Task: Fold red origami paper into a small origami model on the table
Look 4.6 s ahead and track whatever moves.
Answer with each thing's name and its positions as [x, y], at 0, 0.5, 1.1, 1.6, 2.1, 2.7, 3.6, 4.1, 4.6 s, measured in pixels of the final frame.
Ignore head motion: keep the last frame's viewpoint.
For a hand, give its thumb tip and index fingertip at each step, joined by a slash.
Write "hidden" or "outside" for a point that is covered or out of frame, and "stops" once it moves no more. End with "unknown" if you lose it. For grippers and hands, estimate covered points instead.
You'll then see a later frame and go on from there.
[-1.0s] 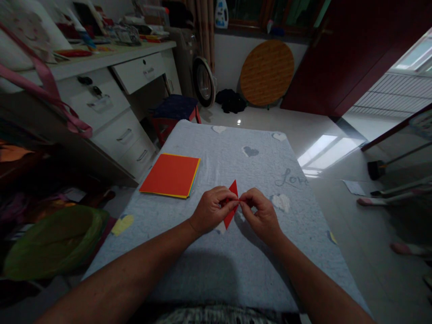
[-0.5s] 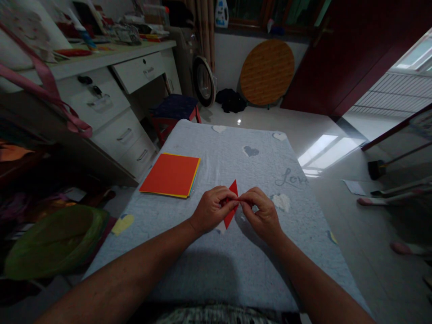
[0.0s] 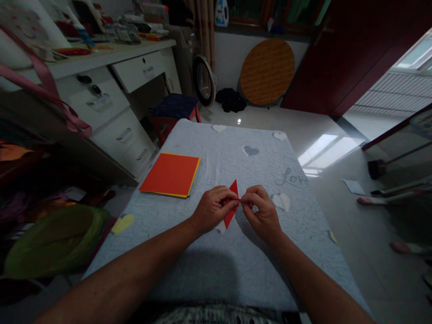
small red origami model: [231, 203] [231, 204] [231, 204] [229, 204] [229, 203] [229, 203] [229, 203] [230, 203] [238, 197]
left hand: [239, 202]/[238, 203] [239, 202]/[238, 203] [239, 203]/[239, 202] [238, 202]/[239, 203] [238, 201]/[238, 205] [235, 202]/[238, 205] [235, 202]/[238, 200] [236, 202]/[236, 186] [242, 209]/[239, 198]
right hand: [245, 202]/[240, 205] [244, 202]/[240, 203] [244, 202]/[240, 204] [244, 201]/[241, 205] [243, 204]/[238, 201] [241, 203]/[240, 206] [242, 199]/[242, 204] [238, 202]/[237, 203] [248, 198]/[238, 196]

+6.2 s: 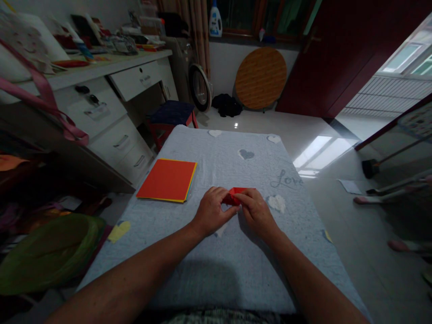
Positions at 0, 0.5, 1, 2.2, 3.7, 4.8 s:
small red origami model: [234, 196] [228, 194] [234, 206] [267, 174] [275, 156] [277, 145]
left hand: [238, 206]/[233, 202] [234, 199]/[229, 199] [231, 199]/[233, 199] [225, 194]/[223, 182] [230, 206]/[230, 190] [228, 207]/[230, 193]
right hand: [242, 203]/[230, 198] [241, 207]/[231, 194] [239, 203]/[237, 197] [271, 175]/[268, 173] [282, 156]/[277, 154] [283, 145]/[280, 144]

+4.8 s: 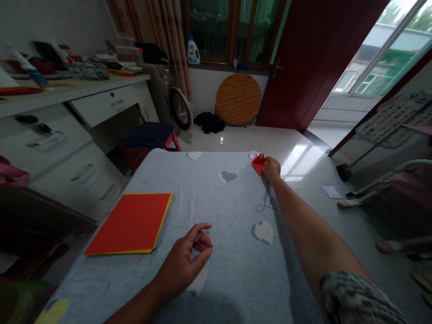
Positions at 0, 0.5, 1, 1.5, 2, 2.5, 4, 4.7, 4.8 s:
red square paper sheet: [130, 222] [130, 222] [130, 222] [130, 222] [130, 222] [130, 222] [123, 227] [126, 222] [131, 219]
left hand: [208, 249]/[210, 229] [208, 249]/[211, 229] [206, 247]/[209, 232] [157, 229]/[152, 216] [159, 235]/[151, 222] [150, 249]/[151, 235] [150, 247]/[149, 239] [137, 231]/[141, 231] [136, 229]/[137, 233]
right hand: [264, 162]/[261, 161] [258, 160]/[261, 158] [260, 171]/[258, 167] [218, 248]/[210, 239] [214, 240]/[209, 240] stops

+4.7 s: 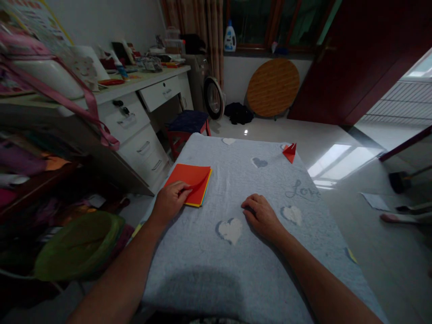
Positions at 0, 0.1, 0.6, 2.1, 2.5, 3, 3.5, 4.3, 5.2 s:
red square paper sheet: [188, 180] [192, 178] [232, 203] [249, 213] [249, 212] [250, 210] [251, 209] stops
left hand: [190, 190]/[192, 192] [191, 188]/[191, 191] [228, 220]/[226, 223] [232, 220]/[234, 205] [229, 216]/[235, 213] [242, 233]/[250, 221] [240, 235]/[250, 219] [239, 232]/[252, 224] [241, 235]/[254, 224]
right hand: [246, 210]/[242, 210] [246, 211]/[242, 210] [247, 209]/[241, 198] [264, 215]/[261, 210] [263, 214]/[261, 211] [263, 214]/[260, 213] stops

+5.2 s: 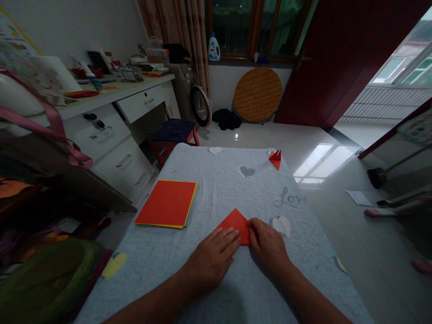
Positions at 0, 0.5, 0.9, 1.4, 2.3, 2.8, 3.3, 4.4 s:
left hand: [229, 256]/[243, 242] [229, 256]/[242, 239] [228, 257]/[241, 240] [242, 244]/[242, 226] stops

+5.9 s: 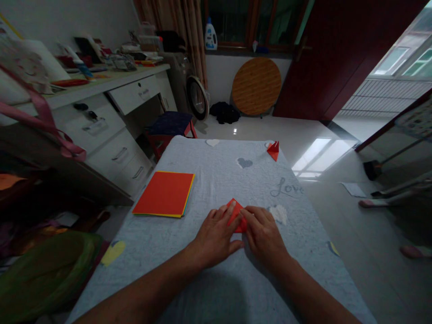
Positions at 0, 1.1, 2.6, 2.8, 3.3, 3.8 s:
left hand: [243, 243]/[242, 214] [202, 271]/[205, 233] [206, 258]/[205, 237] [206, 256]/[203, 237] [220, 229]/[222, 202] [211, 221]/[217, 223]
right hand: [249, 224]/[239, 212] [231, 240]/[225, 223] [270, 256]/[267, 234] [276, 250]/[272, 234] [254, 223]/[251, 211] [254, 232]/[247, 219]

